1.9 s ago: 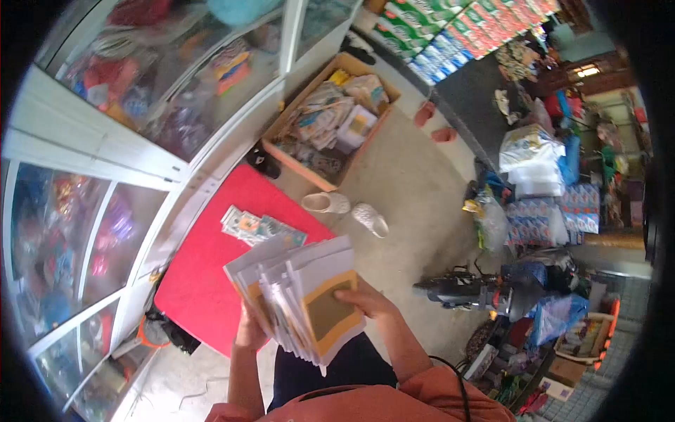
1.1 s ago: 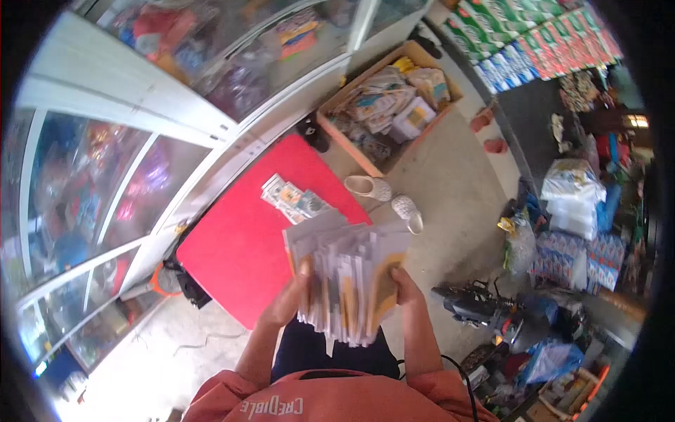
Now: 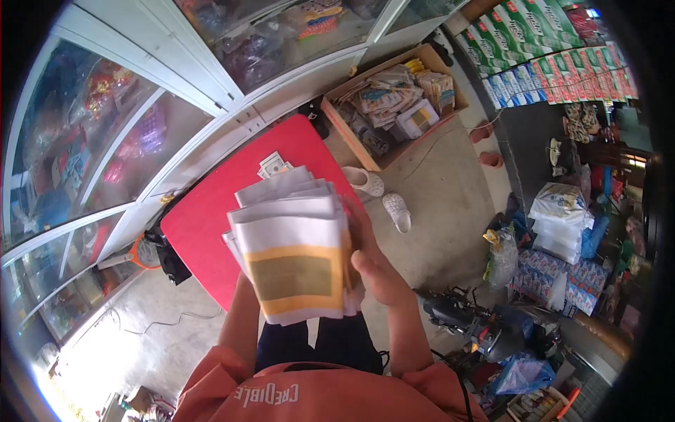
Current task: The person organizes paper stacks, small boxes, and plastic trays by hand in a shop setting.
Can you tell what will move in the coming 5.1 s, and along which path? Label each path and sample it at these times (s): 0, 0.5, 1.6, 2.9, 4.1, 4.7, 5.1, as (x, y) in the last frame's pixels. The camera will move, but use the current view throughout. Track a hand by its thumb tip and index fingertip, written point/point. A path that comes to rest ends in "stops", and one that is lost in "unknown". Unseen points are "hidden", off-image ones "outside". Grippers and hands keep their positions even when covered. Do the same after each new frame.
stack of white and gold joss paper: (293, 251) (271, 279) (256, 293) (283, 293) (403, 140) (430, 119) (431, 111)
right hand: (350, 254)/(349, 200) (322, 248)/(309, 233) (265, 306)/(285, 252) (291, 303)/(318, 250) (420, 133)/(415, 122) (437, 121)/(433, 120) (441, 112)/(437, 112)

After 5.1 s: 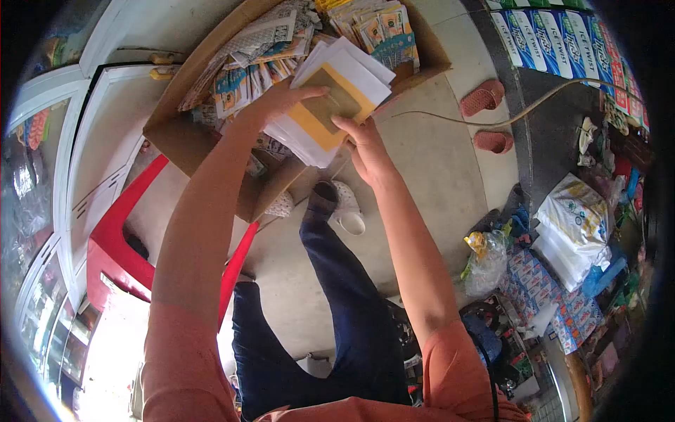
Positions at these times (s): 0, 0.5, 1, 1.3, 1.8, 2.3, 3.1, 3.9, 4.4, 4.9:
small white and blue staple box: (164, 325) (164, 325) (164, 325) (164, 325) (164, 325) (164, 325) (164, 325) (164, 325) (164, 325) (146, 345)
left hand: (323, 93)/(315, 92) (320, 102)/(308, 89) (323, 100)/(301, 75) (322, 94)/(295, 71) (235, 187)/(221, 167) (188, 347)/(189, 337) (159, 351)/(155, 338) (165, 340)/(164, 327) (162, 340)/(165, 329) (146, 356)/(145, 344)
right hand: (339, 120)/(347, 104) (334, 137)/(352, 124) (328, 133)/(339, 123) (338, 137)/(362, 129) (331, 194)/(336, 189) (179, 301)/(181, 288) (167, 343)/(170, 331) (167, 346)/(166, 340) (161, 339)/(156, 332) (155, 360)/(150, 353)

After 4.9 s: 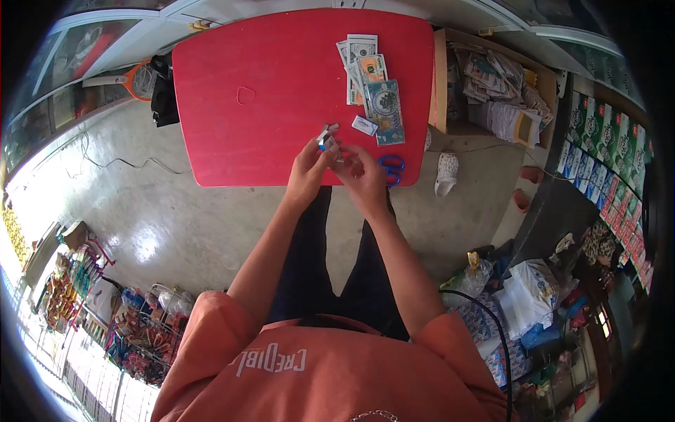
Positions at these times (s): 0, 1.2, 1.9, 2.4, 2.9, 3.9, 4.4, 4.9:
small white and blue staple box: (326, 140) (294, 177) (286, 162) (267, 161) (276, 133) (284, 152) (285, 158) (281, 161)
left hand: (332, 149)/(335, 137) (308, 181)/(303, 171) (290, 170)/(280, 165) (285, 151)/(272, 143) (271, 135)/(286, 138) (261, 144)/(294, 152) (261, 150)/(296, 158) (256, 153)/(292, 162)
right hand: (335, 165)/(342, 151) (306, 164)/(304, 158) (307, 149)/(305, 150) (313, 132)/(329, 123) (324, 134)/(328, 124) (331, 135)/(335, 128) (330, 139)/(332, 129) (327, 140)/(336, 135)

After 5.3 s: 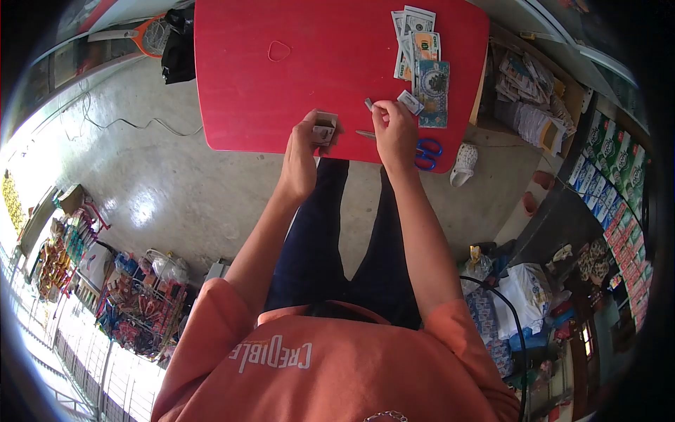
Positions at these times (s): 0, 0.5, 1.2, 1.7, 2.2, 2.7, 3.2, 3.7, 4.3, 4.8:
small white and blue staple box: (324, 129) (323, 126) (318, 125) (332, 134) (361, 146) (374, 157) (378, 135) (395, 134) (392, 148) (396, 152)
metal staple strips: (369, 104) (368, 104) (362, 107) (351, 131) (370, 140) hidden hidden hidden hidden hidden
left hand: (301, 113)/(338, 132) (302, 111)/(338, 128) (297, 111)/(332, 126) (318, 120)/(334, 125) (349, 148)/(358, 129) (366, 160)/(371, 142) (356, 126)/(379, 129) (369, 122)/(397, 146) (373, 122)/(409, 132) (375, 120)/(400, 152)
right hand: (375, 109)/(380, 107) (372, 106)/(379, 106) (361, 108)/(373, 107) (358, 136)/(366, 125) (383, 146)/(388, 139) (399, 153)/(398, 149) (414, 135)/(416, 104) (414, 144)/(413, 122) (415, 147)/(414, 132) (418, 146)/(416, 133)

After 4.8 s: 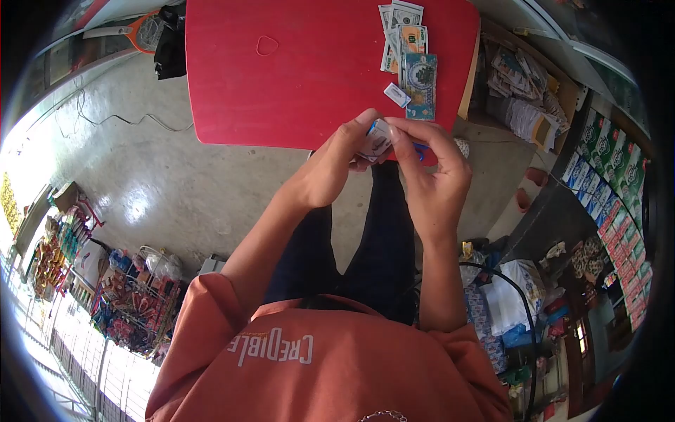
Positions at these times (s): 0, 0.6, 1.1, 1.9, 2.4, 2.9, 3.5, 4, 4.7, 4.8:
small white and blue staple box: (377, 140) (375, 149) (340, 139) (361, 86) (366, 78) stops
small white and blue staple box: (398, 95) (398, 95) (398, 95) (384, 97) stops
left hand: (355, 109)/(382, 141) (368, 118)/(383, 132) (333, 116)/(347, 141) (376, 77)/(365, 76) (301, 74)/(284, 66) (184, 90)/(191, 94) (177, 102)/(191, 105) (140, 248)/(160, 227) (183, 363)/(192, 349) (178, 363)/(185, 351)
right hand: (398, 133)/(396, 120) (394, 144)/(397, 131) (396, 105)/(411, 88) (428, 90)/(441, 82) (465, 109)/(460, 107) (462, 102)/(452, 103) (478, 97)/(461, 93) (501, 182)/(472, 162) (186, 387)/(186, 356) (144, 374)/(149, 354)

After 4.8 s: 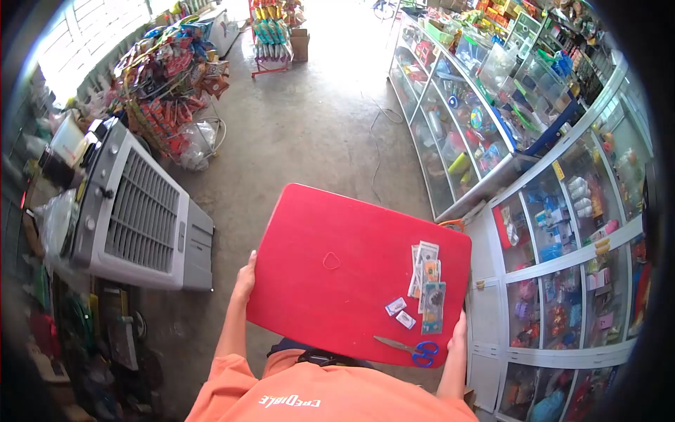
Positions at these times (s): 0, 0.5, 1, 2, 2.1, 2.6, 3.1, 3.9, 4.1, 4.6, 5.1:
left hand: (247, 245)/(259, 258) (217, 133)/(222, 152) (253, 66)/(256, 79) (313, 21)/(314, 27) (317, 20)/(318, 25) (335, 12)/(336, 17) (368, 8)/(367, 14) (425, 21)/(423, 25) (442, 26)/(440, 30) (466, 29)/(465, 32) (483, 37)/(483, 40)
right hand: (462, 309)/(449, 305) (410, 184)/(398, 188) (384, 89)/(378, 95) (382, 31)/(380, 35) (383, 30)/(382, 34) (390, 26)/(388, 28) (407, 28)/(405, 30) (440, 32)/(439, 35) (453, 38)/(452, 42) (480, 40)/(479, 44) (496, 44)/(496, 47)

